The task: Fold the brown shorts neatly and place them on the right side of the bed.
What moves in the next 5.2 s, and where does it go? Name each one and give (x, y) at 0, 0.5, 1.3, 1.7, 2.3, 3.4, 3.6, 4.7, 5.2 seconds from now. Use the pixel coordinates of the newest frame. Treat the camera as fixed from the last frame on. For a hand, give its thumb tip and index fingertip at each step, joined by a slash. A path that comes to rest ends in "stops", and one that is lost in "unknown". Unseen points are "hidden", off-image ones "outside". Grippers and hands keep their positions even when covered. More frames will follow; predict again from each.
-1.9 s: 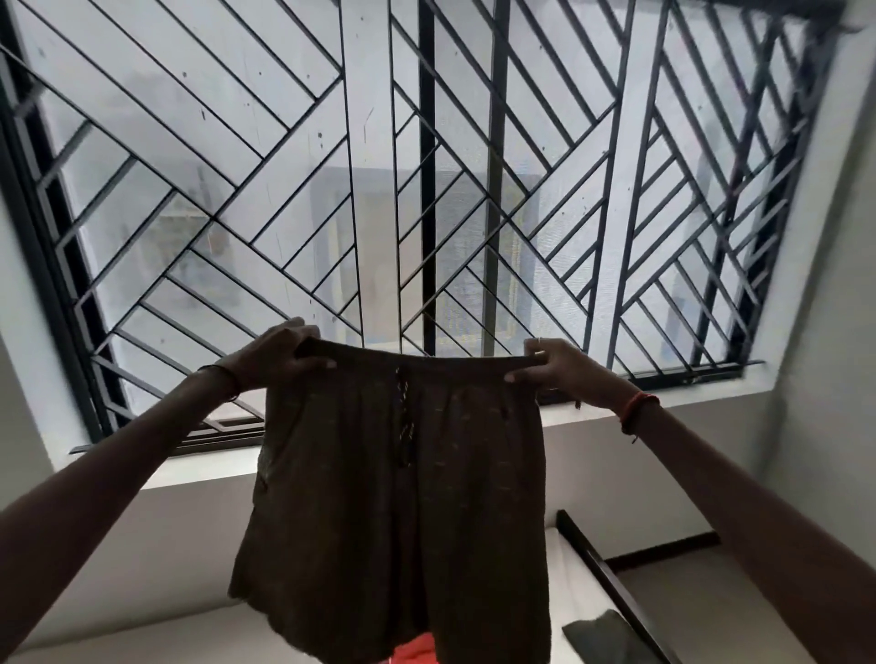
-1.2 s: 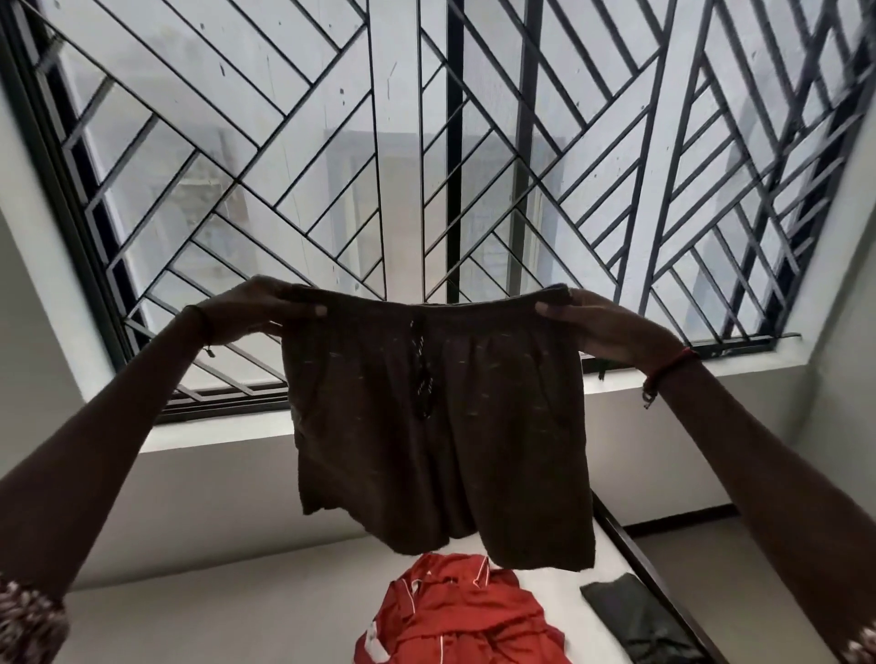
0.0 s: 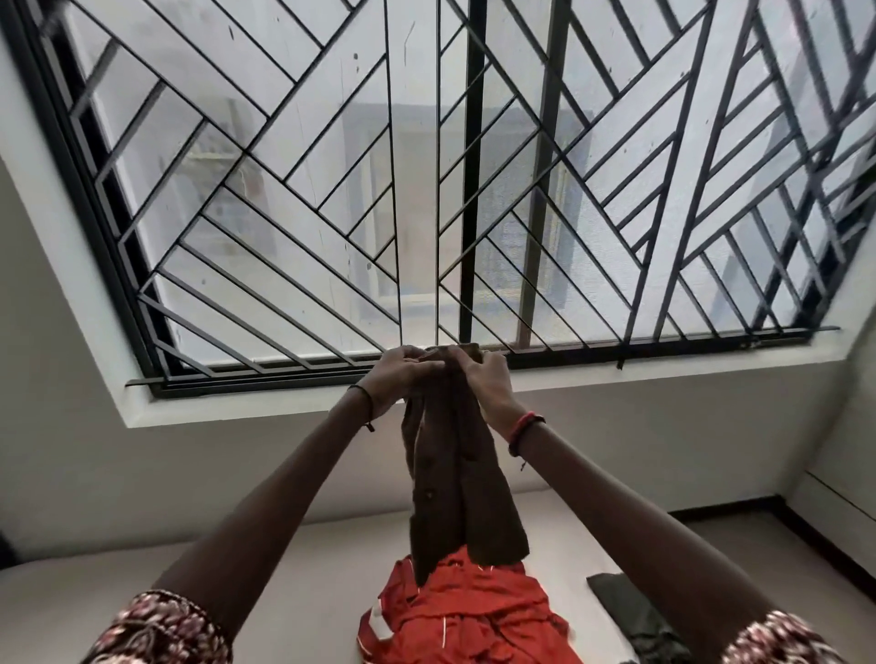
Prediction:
brown shorts: (458, 465) (463, 514) (424, 538) (441, 539) (381, 618) outside outside outside outside
left hand: (444, 365)/(439, 362) (443, 350)/(437, 354) (442, 425)/(430, 416) (412, 466)/(415, 454) (335, 554)/(346, 549) outside outside outside outside
right hand: (445, 344)/(448, 367) (450, 395)/(443, 392) (469, 438)/(468, 408) (449, 457)/(449, 434) (395, 544)/(402, 531) outside outside outside outside

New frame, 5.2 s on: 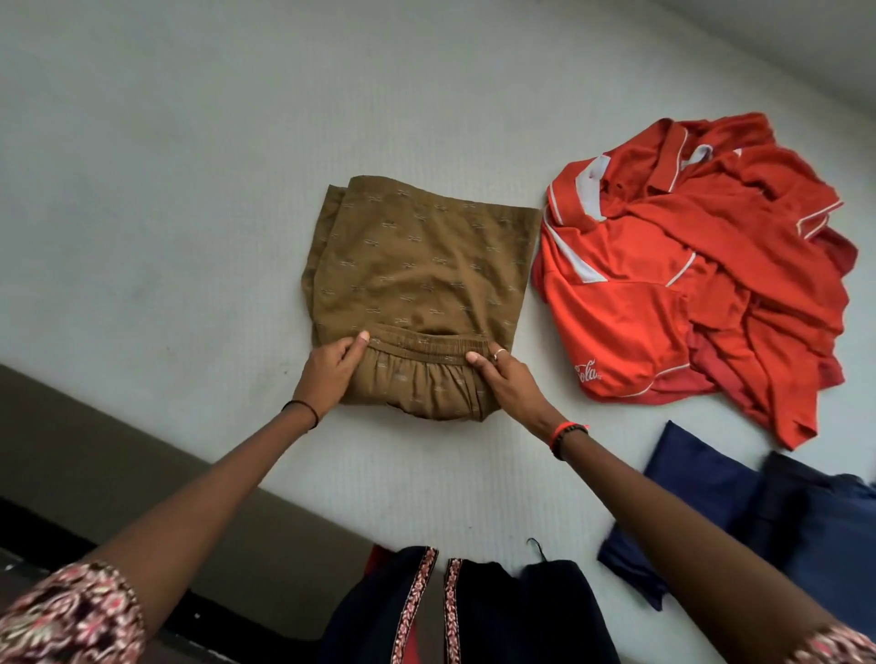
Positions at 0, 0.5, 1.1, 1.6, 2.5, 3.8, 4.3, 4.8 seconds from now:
brown shorts: (418, 301) (428, 294) (421, 296) (423, 252) (434, 213) (424, 242) (456, 265) (720, 415)
left hand: (364, 335)/(352, 370) (386, 389)/(376, 340) (372, 382)/(388, 328) (373, 214)/(367, 217) (333, 179)/(336, 199) (417, 274)/(418, 280) (396, 257)/(402, 259) (479, 341)/(512, 339)
right hand: (468, 353)/(485, 375) (440, 419)/(449, 360) (475, 394)/(460, 346) (512, 251)/(507, 235) (517, 224)/(528, 227) (449, 212)/(467, 186) (434, 287)/(461, 285) (512, 392)/(499, 369)

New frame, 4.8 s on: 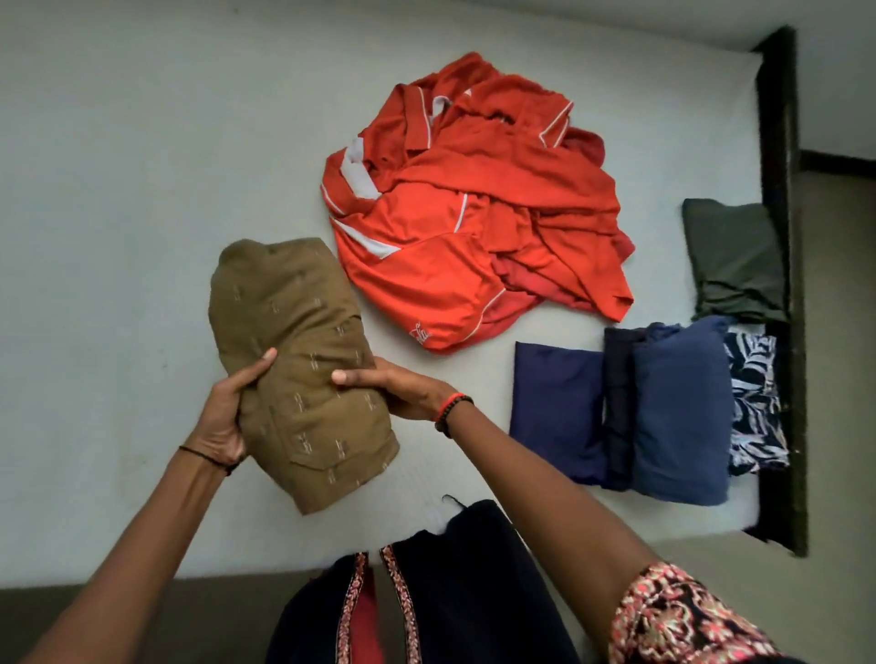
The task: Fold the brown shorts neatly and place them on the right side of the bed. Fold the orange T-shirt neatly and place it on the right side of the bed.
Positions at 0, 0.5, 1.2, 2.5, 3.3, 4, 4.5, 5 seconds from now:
brown shorts: (301, 370) (536, 457) (561, 448) (549, 455) (549, 455) hidden hidden hidden
orange polo T-shirt: (468, 208) (468, 208) (468, 208) (478, 202) outside hidden hidden hidden
left hand: (281, 356)/(296, 344) (462, 435)/(451, 412) (476, 367)/(460, 355) (415, 272)/(400, 276) outside unknown
right hand: (331, 387)/(317, 371) (469, 474)/(465, 449) (482, 450)/(487, 436) (420, 306)/(441, 252) unknown

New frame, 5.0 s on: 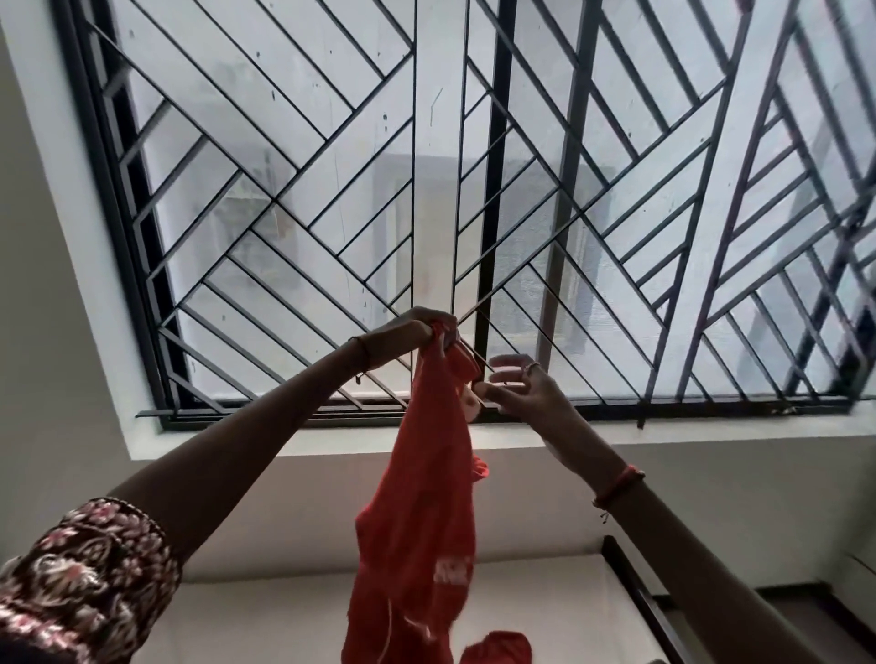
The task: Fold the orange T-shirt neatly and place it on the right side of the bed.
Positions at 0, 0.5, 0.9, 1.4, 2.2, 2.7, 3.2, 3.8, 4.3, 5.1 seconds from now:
orange polo T-shirt: (418, 520) (404, 512) (422, 515) (439, 525) (443, 547) (420, 551) (448, 550) (447, 529) (424, 525) (426, 524)
left hand: (418, 358)/(438, 358) (388, 350)/(403, 352) (402, 356)/(410, 351) (438, 381)/(442, 378) (444, 428)/(439, 425) (415, 423)/(410, 420) (423, 424)/(419, 433) (435, 416)/(439, 421) (428, 412)/(434, 427) (434, 412)/(418, 413)
right hand: (473, 386)/(484, 368) (440, 374)/(437, 375) (439, 347)/(438, 346) (454, 339)/(450, 337) (470, 369)/(484, 374) (466, 484)/(457, 479) (456, 451)/(452, 437) (439, 414)/(438, 408) (437, 413)/(428, 405) (431, 414)/(425, 404)

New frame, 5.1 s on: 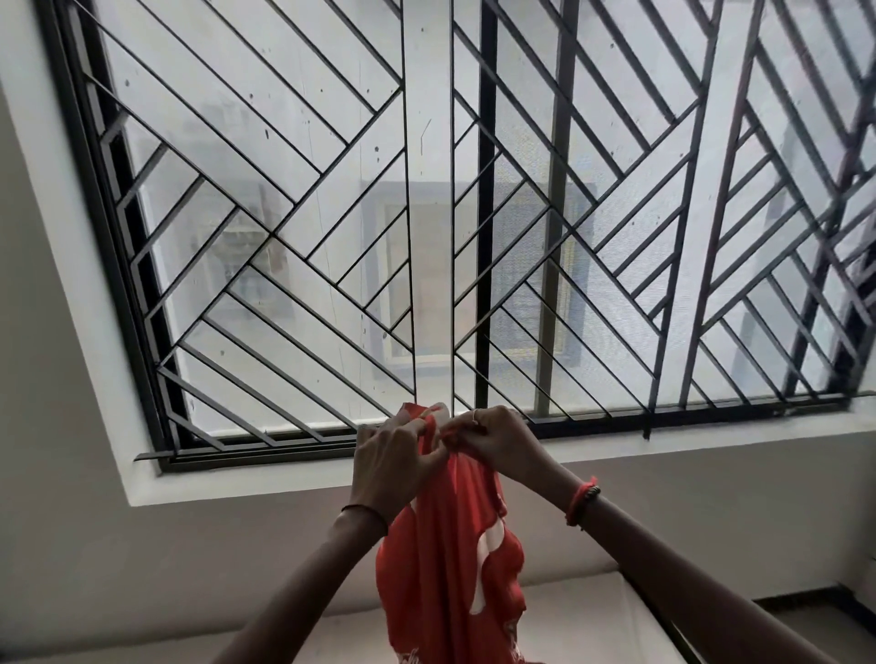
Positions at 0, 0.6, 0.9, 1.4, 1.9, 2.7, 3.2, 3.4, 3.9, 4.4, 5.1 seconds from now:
orange polo T-shirt: (449, 555) (443, 557) (447, 560) (443, 572) (455, 582) (461, 596) (457, 577) (461, 567) (476, 562) (468, 573) (455, 581)
left hand: (454, 438)/(435, 440) (435, 425)/(431, 415) (433, 430)/(436, 425) (415, 447)/(427, 441) (425, 496)/(437, 487) (441, 454)/(452, 465) (441, 440)/(445, 445) (448, 424)/(451, 431) (461, 412)/(465, 423) (460, 424)/(455, 431) (455, 421)/(451, 420)
right hand: (448, 440)/(441, 430) (454, 434)/(445, 433) (453, 431)/(441, 434) (470, 468)/(468, 466) (457, 451)/(451, 447) (464, 455)/(448, 453) (472, 441)/(463, 431) (471, 432)/(467, 426) (467, 417)/(461, 404) (473, 428)/(459, 416) (458, 431)/(451, 423)

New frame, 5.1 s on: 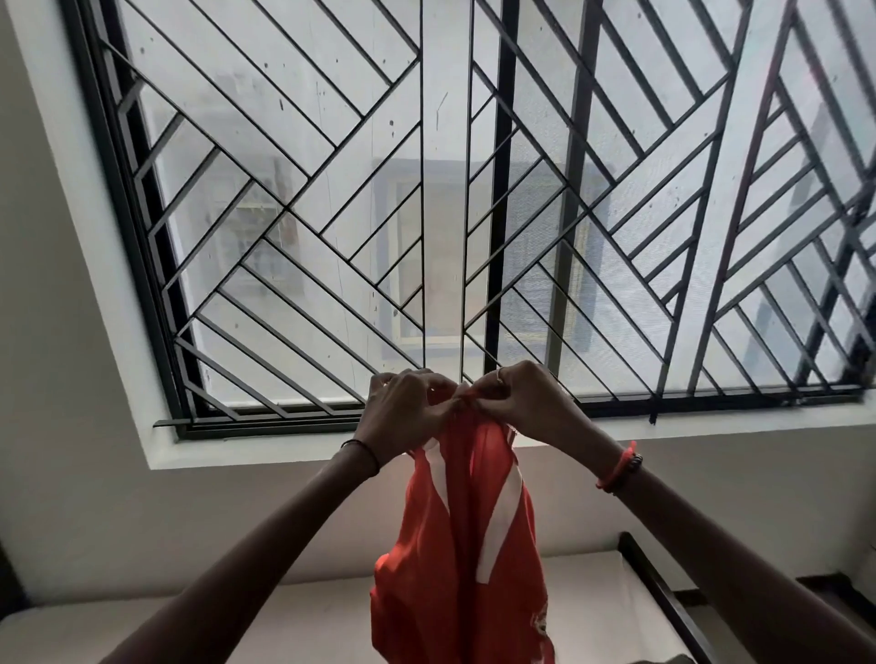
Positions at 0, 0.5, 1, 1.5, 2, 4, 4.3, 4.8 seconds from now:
orange polo T-shirt: (463, 541) (466, 546) (471, 553) (484, 555) (446, 579) (453, 586) (463, 598) (480, 548)
left hand: (467, 391)/(462, 391) (458, 395)/(462, 389) (426, 380)/(453, 406) (455, 446)/(454, 457) (458, 406)/(452, 417) (430, 390)/(433, 391) (378, 432)/(406, 424) (406, 397)/(407, 387)
right hand: (469, 402)/(462, 394) (475, 404)/(467, 402) (488, 407)/(486, 404) (505, 404)/(499, 393) (510, 464)/(483, 435) (529, 527)/(527, 529) (547, 473)/(549, 445) (582, 428)/(562, 396)

